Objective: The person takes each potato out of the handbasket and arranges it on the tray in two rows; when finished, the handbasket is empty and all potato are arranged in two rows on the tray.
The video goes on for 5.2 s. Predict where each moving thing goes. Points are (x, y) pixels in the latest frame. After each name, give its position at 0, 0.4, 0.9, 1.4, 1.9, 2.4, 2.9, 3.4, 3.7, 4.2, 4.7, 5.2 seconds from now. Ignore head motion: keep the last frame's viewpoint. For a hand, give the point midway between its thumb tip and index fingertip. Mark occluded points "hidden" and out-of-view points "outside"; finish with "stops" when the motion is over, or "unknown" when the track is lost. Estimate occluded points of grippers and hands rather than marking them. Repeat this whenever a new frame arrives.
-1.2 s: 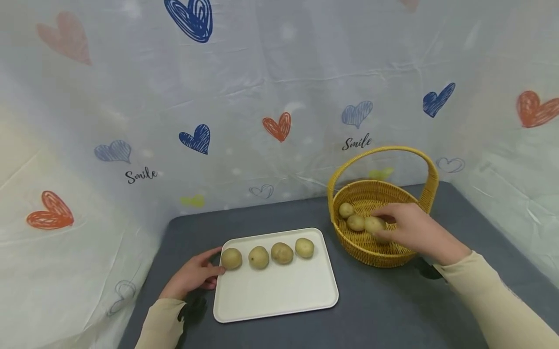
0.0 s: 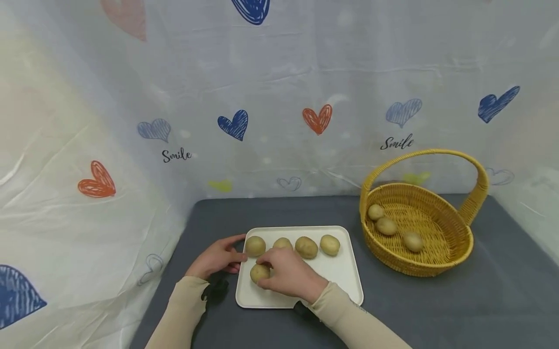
yellow-brown potato: (260, 273) (253, 277) stops
yellow-brown potato: (413, 241) (413, 241) (413, 241) (413, 241) (413, 241) (413, 241) (413, 241) (413, 239) (413, 240) (412, 239) (412, 234) (384, 229)
right hand: (255, 275) (248, 277) (249, 276) (248, 279) (247, 279) (273, 262) (391, 233) (410, 234) (408, 236) (407, 238) (406, 234) (377, 229)

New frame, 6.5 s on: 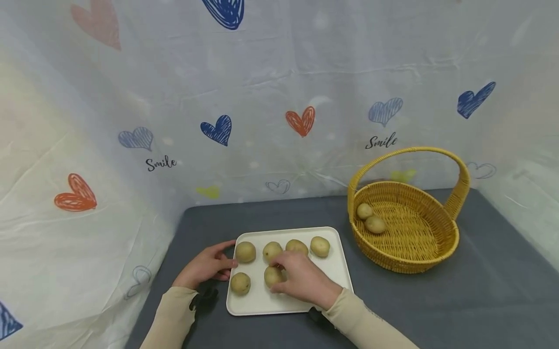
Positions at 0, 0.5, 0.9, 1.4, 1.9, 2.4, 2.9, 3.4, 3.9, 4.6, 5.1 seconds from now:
right hand: (268, 280) (266, 281) (265, 281) (266, 282) (266, 282) (266, 281) (294, 257) (367, 217) (375, 222) stops

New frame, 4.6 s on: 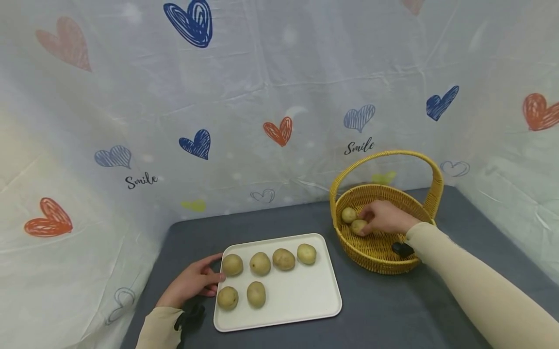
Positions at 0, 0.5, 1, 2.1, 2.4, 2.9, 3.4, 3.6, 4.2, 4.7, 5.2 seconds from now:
yellow-brown potato: (360, 227) (361, 223) (338, 240) (287, 282) (286, 284) stops
right hand: (358, 227) (358, 224) (334, 242) (284, 285) (282, 287) (283, 289) (283, 288) (283, 288) (283, 288) (283, 282) (317, 246)

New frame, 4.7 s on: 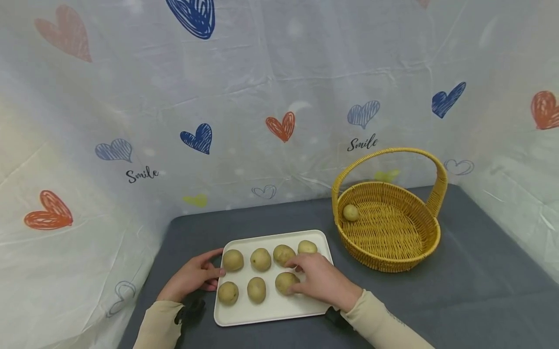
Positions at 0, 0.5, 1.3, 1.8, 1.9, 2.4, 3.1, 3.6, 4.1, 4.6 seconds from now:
small pale yellow potato: (350, 212) (350, 212) (350, 212) (351, 213) (351, 212) (355, 213) (338, 239) (317, 268) (317, 274) (316, 275)
right hand: (284, 279) (319, 243) (351, 213) (345, 212) (344, 214) (348, 215) (332, 240) (312, 268) (312, 274) (312, 276)

